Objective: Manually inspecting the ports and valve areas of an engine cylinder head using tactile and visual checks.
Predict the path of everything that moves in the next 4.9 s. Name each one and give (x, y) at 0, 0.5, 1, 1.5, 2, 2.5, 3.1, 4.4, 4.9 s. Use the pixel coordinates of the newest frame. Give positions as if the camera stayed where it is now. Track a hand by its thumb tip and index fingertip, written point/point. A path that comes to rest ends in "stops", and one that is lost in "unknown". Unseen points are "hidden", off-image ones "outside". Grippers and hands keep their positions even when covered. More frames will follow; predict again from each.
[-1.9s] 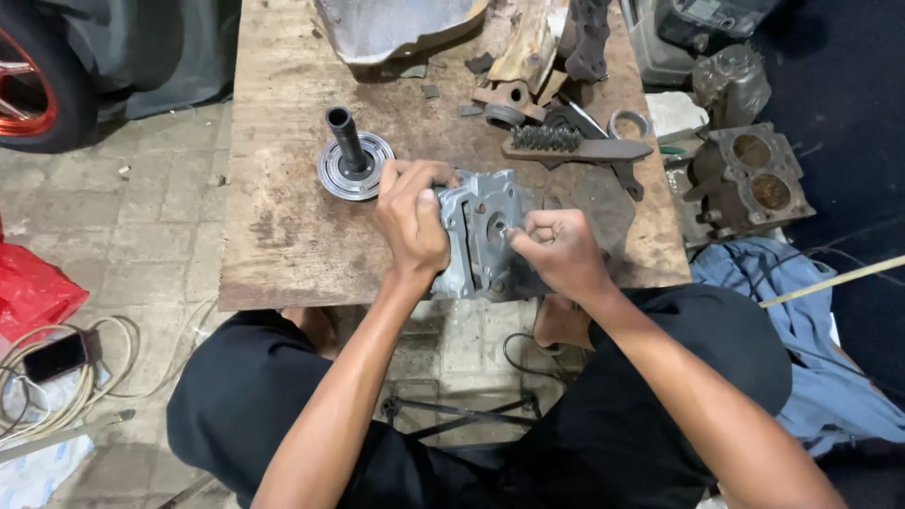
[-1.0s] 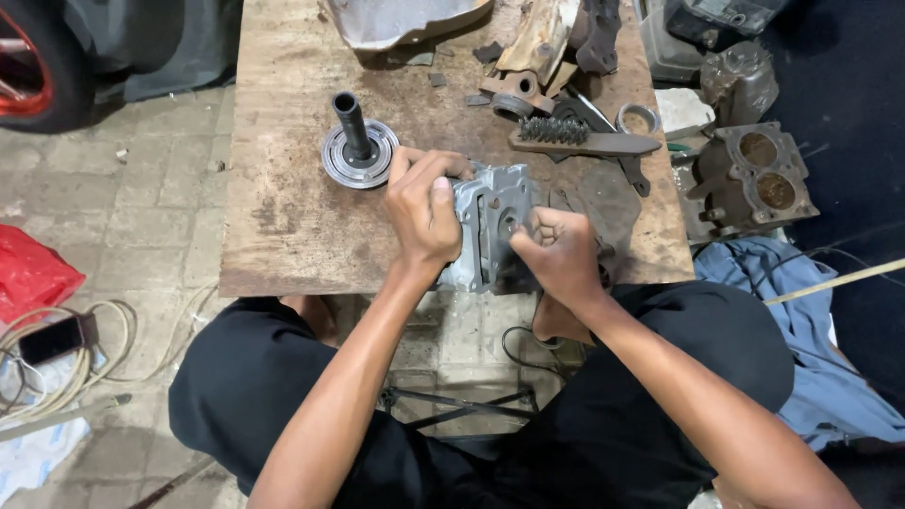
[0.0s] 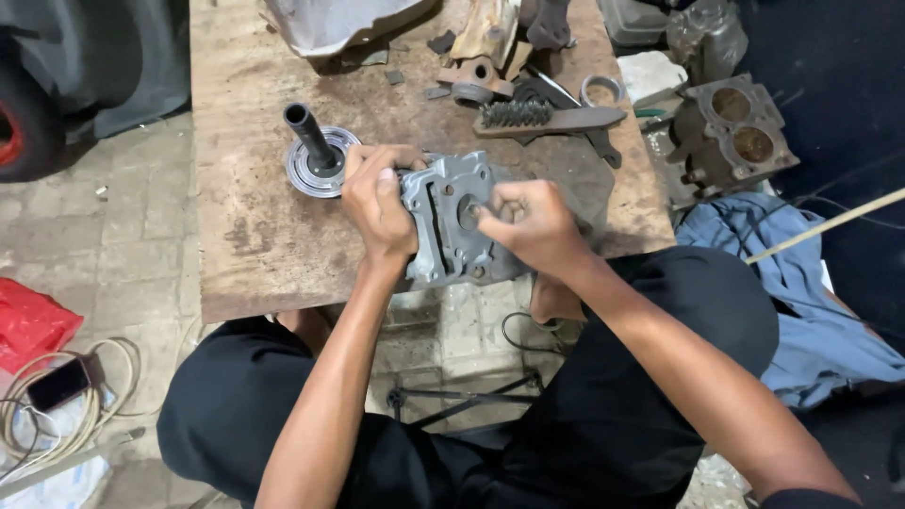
left hand: (384, 168)/(423, 180) (386, 172)/(425, 181) (402, 175)/(434, 183) (385, 168)/(424, 180) (391, 168)/(428, 178) (395, 174)/(430, 184) (387, 176)/(424, 184) (381, 170)/(419, 177) (390, 173)/(419, 179)
right hand: (481, 214)/(500, 224) (484, 190)/(497, 202) (505, 192)/(512, 199) (511, 195)/(505, 175) (492, 208)/(486, 204) (489, 216)/(493, 211) (481, 228)/(490, 231) (481, 215)/(490, 220) (487, 209)/(493, 205)

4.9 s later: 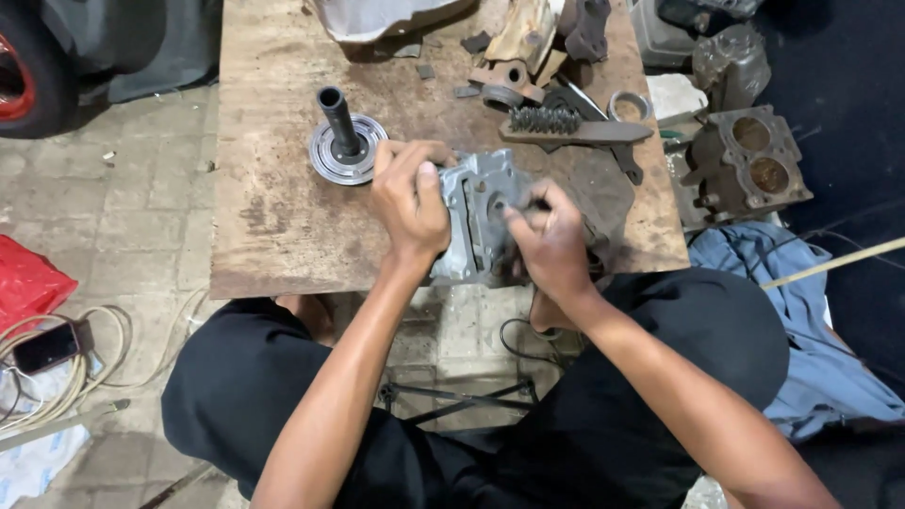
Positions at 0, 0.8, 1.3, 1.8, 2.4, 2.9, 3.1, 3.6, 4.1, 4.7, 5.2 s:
grey metal cylinder head: (479, 216) (496, 216) (496, 217) (495, 217) (494, 221) (496, 220) (494, 219) (491, 220) (497, 223) (489, 220) (486, 219)
left hand: (427, 163)/(452, 173) (449, 159)/(471, 176) (446, 165)/(468, 181) (449, 162)/(471, 177) (446, 167)/(469, 180) (456, 164)/(476, 180) (449, 161)/(472, 177) (444, 160)/(467, 178) (462, 169)/(477, 182) (441, 158)/(464, 174) (436, 158)/(463, 174)
right hand: (512, 210)/(518, 207) (519, 223)/(520, 214) (519, 226)/(522, 212) (525, 218)/(530, 198) (537, 190)/(538, 179) (534, 207)/(529, 196) (525, 214)/(523, 208) (519, 223)/(522, 218) (514, 212)/(543, 231) (518, 212)/(533, 226) (513, 213)/(523, 225)

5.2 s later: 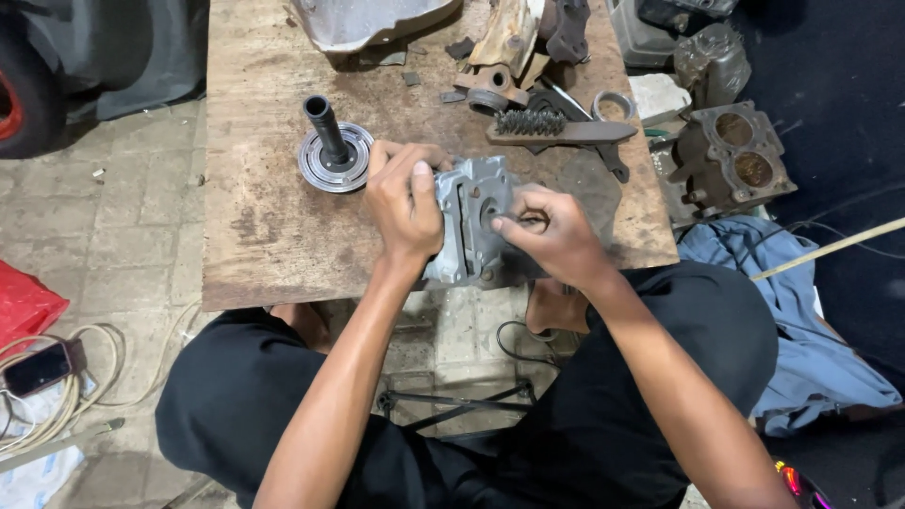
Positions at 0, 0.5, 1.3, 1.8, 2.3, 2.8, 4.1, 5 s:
left hand: (420, 164)/(447, 178) (440, 174)/(460, 186) (425, 168)/(452, 182) (424, 169)/(449, 181) (416, 164)/(446, 181) (424, 169)/(450, 182) (404, 162)/(442, 178) (420, 166)/(451, 181)
right hand: (499, 215)/(510, 226) (503, 218)/(519, 233) (504, 220)/(517, 229) (505, 224)/(514, 234) (503, 222)/(511, 223) (506, 224)/(514, 222) (492, 213)/(503, 215) (522, 194)/(519, 206)

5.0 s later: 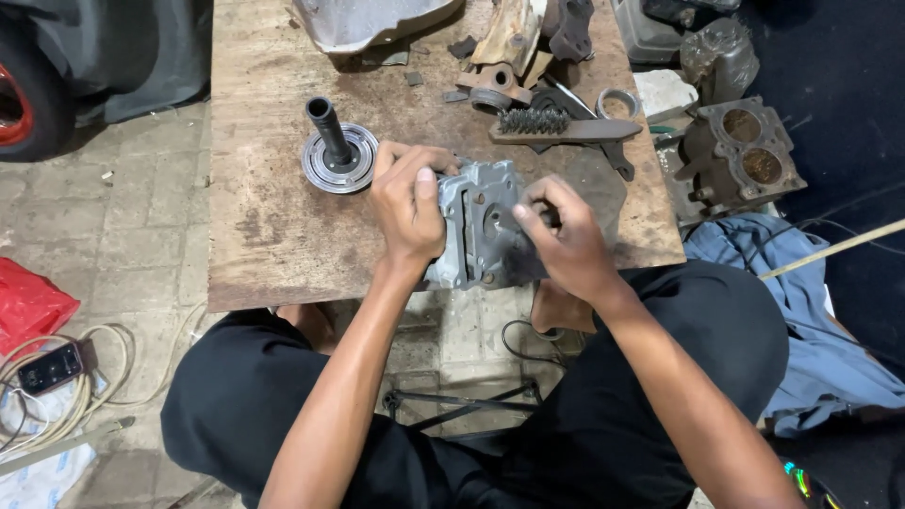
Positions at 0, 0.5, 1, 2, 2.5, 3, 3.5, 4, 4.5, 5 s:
left hand: (423, 168)/(454, 183) (422, 168)/(454, 182) (428, 169)/(458, 183) (420, 169)/(454, 180) (427, 166)/(458, 180) (449, 175)/(467, 187) (441, 169)/(464, 183) (432, 168)/(457, 182) (421, 178)/(449, 187) (427, 169)/(454, 186)
right hand: (526, 196)/(523, 207) (512, 215)/(512, 213) (508, 223)/(506, 216) (501, 217)/(516, 212) (509, 220)/(517, 217) (513, 228)/(521, 223) (515, 220)/(520, 227) (507, 211)/(524, 224) (505, 214)/(523, 220) (504, 216)/(522, 232)

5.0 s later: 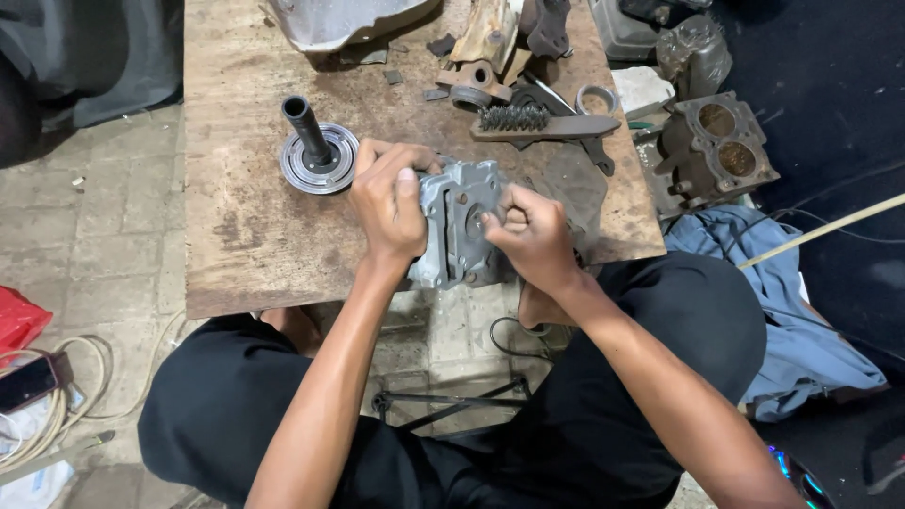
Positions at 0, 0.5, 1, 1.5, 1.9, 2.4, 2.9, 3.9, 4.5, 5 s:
left hand: (406, 167)/(434, 184) (403, 159)/(433, 178) (412, 170)/(436, 181) (434, 171)/(451, 182) (425, 165)/(444, 177) (418, 160)/(438, 176) (410, 162)/(437, 177) (400, 156)/(427, 172) (385, 152)/(419, 170) (406, 161)/(432, 176)

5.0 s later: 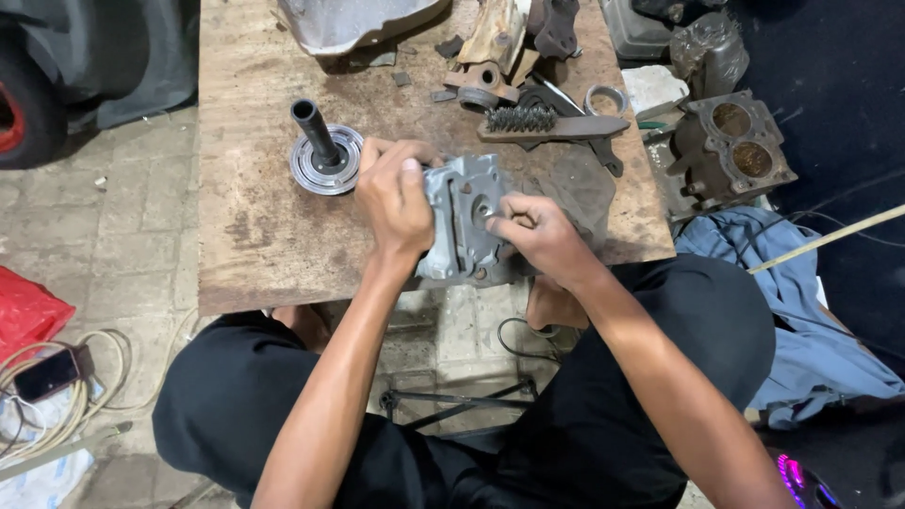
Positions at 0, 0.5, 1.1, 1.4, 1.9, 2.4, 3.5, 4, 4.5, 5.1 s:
left hand: (408, 160)/(434, 175) (420, 163)/(442, 176) (407, 164)/(435, 175) (393, 158)/(429, 172) (395, 161)/(431, 173) (416, 164)/(440, 177) (434, 168)/(450, 179) (429, 165)/(446, 174) (437, 168)/(451, 177) (436, 163)/(449, 174)
right hand: (485, 221)/(508, 235) (487, 218)/(508, 231) (483, 211)/(508, 227) (483, 212)/(512, 228) (484, 215)/(513, 231) (502, 209)/(502, 225) (500, 215)/(510, 211) (497, 225)/(504, 223) (494, 224)/(503, 220) (498, 213)/(509, 208)

